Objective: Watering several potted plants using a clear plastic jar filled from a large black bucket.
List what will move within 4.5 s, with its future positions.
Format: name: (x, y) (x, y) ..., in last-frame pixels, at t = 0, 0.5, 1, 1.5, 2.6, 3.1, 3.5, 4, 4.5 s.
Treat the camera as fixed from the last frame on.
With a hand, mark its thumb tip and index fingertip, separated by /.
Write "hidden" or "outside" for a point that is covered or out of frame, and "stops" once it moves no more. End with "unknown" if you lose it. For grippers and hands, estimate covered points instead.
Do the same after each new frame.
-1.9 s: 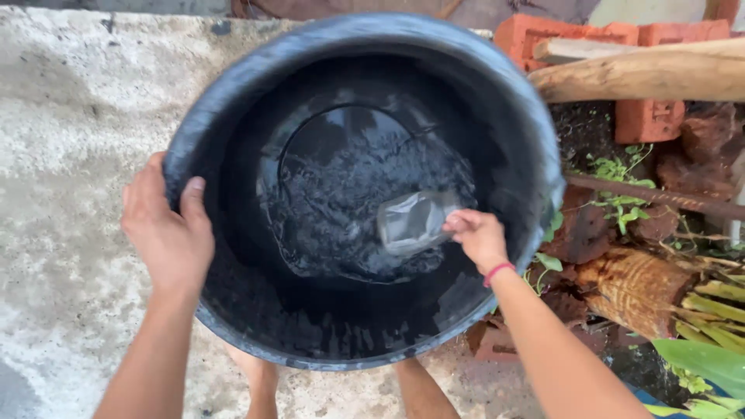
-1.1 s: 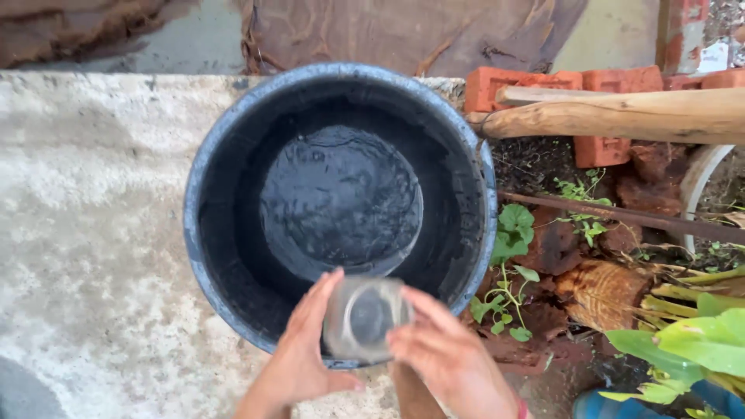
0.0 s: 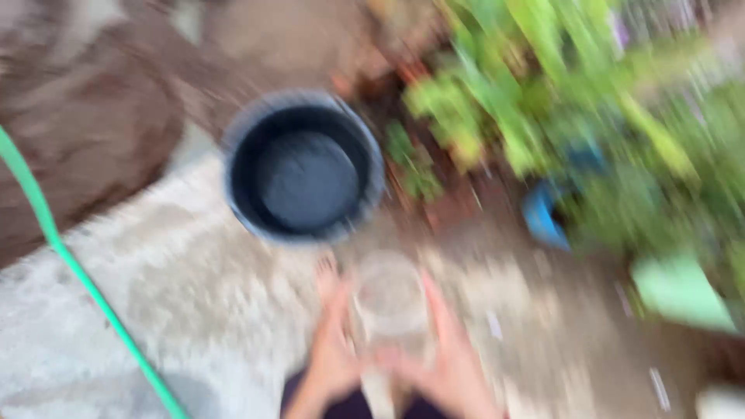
clear plastic jar: (390, 305) outside outside outside outside outside outside outside outside
left hand: (393, 354)/(350, 280) outside/(526, 391) outside outside outside outside outside outside outside
right hand: (382, 358)/(423, 277) outside outside outside outside outside outside unknown

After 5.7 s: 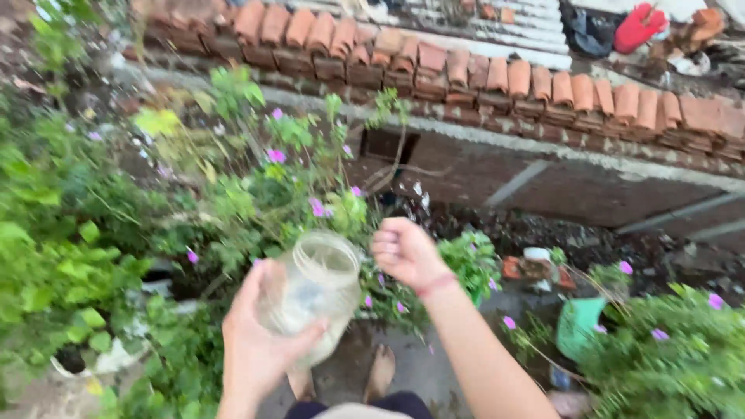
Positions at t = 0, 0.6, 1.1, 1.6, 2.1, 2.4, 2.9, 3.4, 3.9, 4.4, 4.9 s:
clear plastic jar: (311, 297) (343, 246) (328, 251) (342, 244) (350, 226) (321, 252) (314, 251) (338, 229) (321, 226) (346, 240) (354, 217)
left hand: (322, 325)/(269, 265) (349, 276)/(329, 211) (341, 277)/(292, 220) (351, 281)/(306, 215) (353, 263)/(322, 191) (337, 281)/(285, 224) (330, 281)/(277, 226) (339, 262)/(335, 197) (333, 261)/(282, 201) (353, 276)/(317, 211) (352, 247)/(353, 185)
right hand: (387, 223)/(401, 234) (387, 224)/(380, 224) (402, 201)/(412, 208) (410, 198)/(407, 204) (395, 200)/(401, 205) (408, 164)/(422, 174) (421, 173)/(427, 180) (390, 213)/(390, 220) (395, 182)/(405, 193) (405, 218)/(404, 221) (394, 213)/(388, 211)

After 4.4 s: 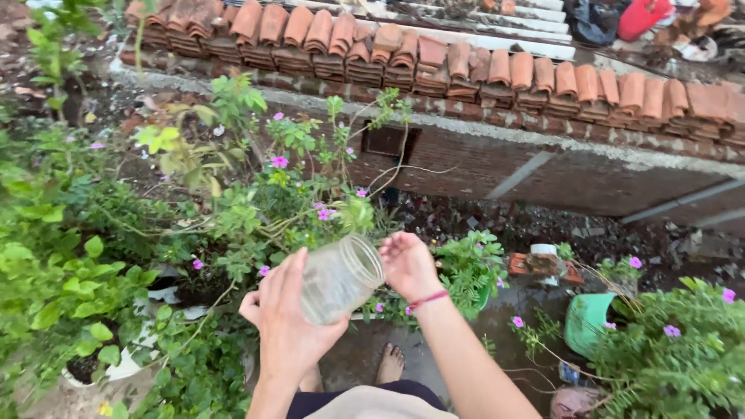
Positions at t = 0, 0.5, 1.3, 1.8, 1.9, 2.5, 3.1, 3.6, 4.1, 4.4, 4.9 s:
clear plastic jar: (334, 280) (341, 255) (317, 252) (355, 273) (358, 273) (332, 275) (346, 267) (344, 297) (361, 290) (354, 292) (332, 280)
left hand: (343, 317)/(300, 252) (340, 286)/(339, 222) (331, 284)/(269, 233) (357, 304)/(352, 235) (355, 304)/(365, 237) (351, 303)/(294, 246) (358, 304)/(304, 242) (347, 330)/(311, 266) (363, 320)/(348, 254) (355, 316)/(343, 254) (333, 303)/(321, 242)
right hand: (400, 236)/(398, 241) (387, 235)/(380, 234) (415, 192)/(414, 200) (395, 248)/(382, 245) (393, 253)/(373, 246) (394, 226)/(388, 233) (408, 254)/(395, 257) (399, 276)/(385, 278) (400, 261)/(385, 257) (398, 252)/(383, 249) (378, 240)/(363, 236)

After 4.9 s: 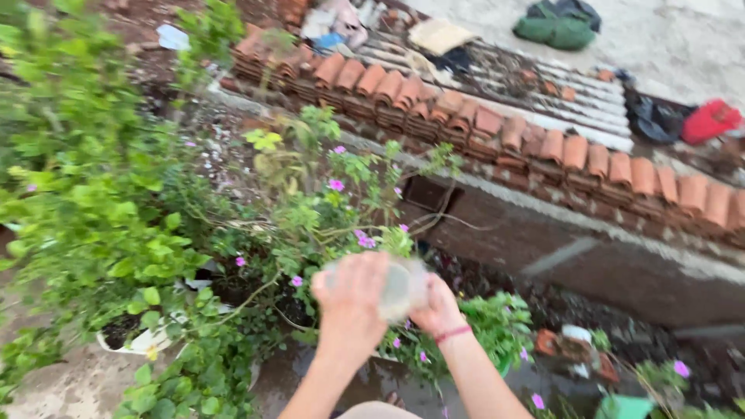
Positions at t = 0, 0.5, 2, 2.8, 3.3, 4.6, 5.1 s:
clear plastic jar: (382, 287) (365, 289) (364, 277) (413, 273) (356, 273) (397, 282) (393, 277)
left hand: (378, 309)/(380, 252) (376, 318)/(332, 253) (375, 306)/(329, 247) (404, 305)/(400, 242) (367, 302)/(323, 244) (400, 312)/(375, 245) (400, 305)/(366, 241)
right hand: (419, 269)/(407, 263) (451, 249)/(451, 258) (455, 239)/(459, 252) (449, 258)/(442, 259) (453, 236)/(455, 250) (452, 257)/(461, 267) (466, 244)/(477, 253)

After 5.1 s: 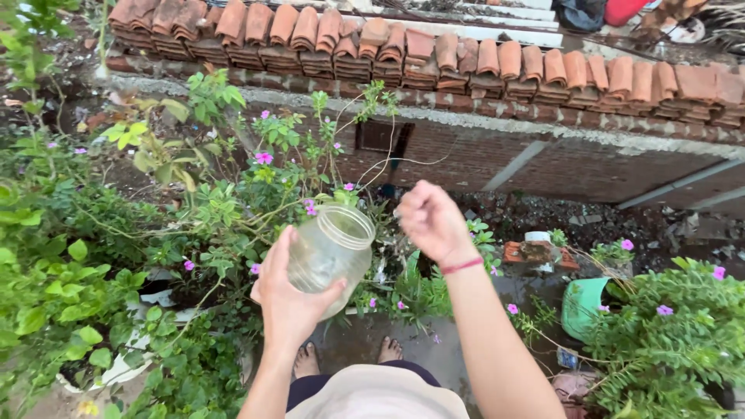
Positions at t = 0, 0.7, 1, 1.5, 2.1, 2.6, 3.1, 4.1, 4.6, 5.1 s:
clear plastic jar: (327, 258) (348, 255) (348, 235) (281, 246) (301, 253) (318, 236) (236, 262) (252, 262) (320, 233) (222, 258)
left hand: (341, 286)/(287, 227) (346, 281)/(354, 224) (341, 257)/(365, 202) (296, 280)/(238, 221) (313, 290)/(262, 228) (328, 250)/(348, 199) (266, 288)/(181, 241) (278, 293)/(199, 242) (334, 253)/(360, 208) (254, 297)/(159, 240)
right hand: (406, 199)/(419, 206) (384, 225)/(367, 222) (391, 215)/(373, 208) (389, 196)/(401, 202) (394, 210)/(387, 215) (353, 211)/(338, 210) (333, 202)/(347, 206) (419, 201)/(425, 213) (372, 217)/(355, 214) (332, 201)/(347, 206)

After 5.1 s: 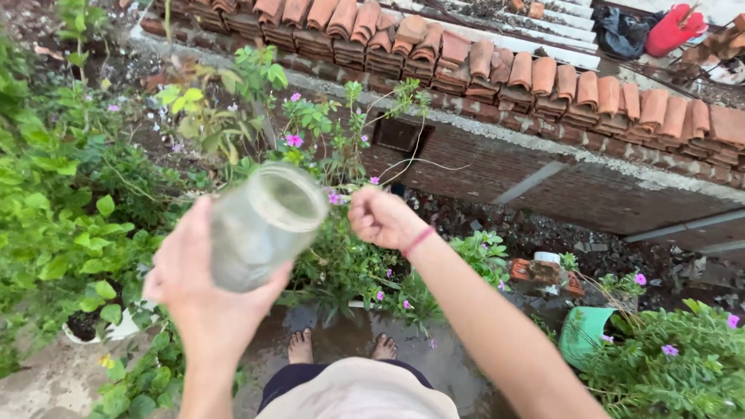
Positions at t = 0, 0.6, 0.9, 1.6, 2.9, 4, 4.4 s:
clear plastic jar: (263, 228) (184, 304) (190, 303) (287, 335) outside outside outside
left hand: (286, 270)/(209, 202) (216, 323)/(112, 293) (224, 319)/(119, 292) (290, 351)/(249, 303) outside outside outside
right hand: (362, 191)/(376, 197) (384, 160)/(387, 168) (430, 148)/(424, 158) (379, 275)/(371, 250) outside outside outside

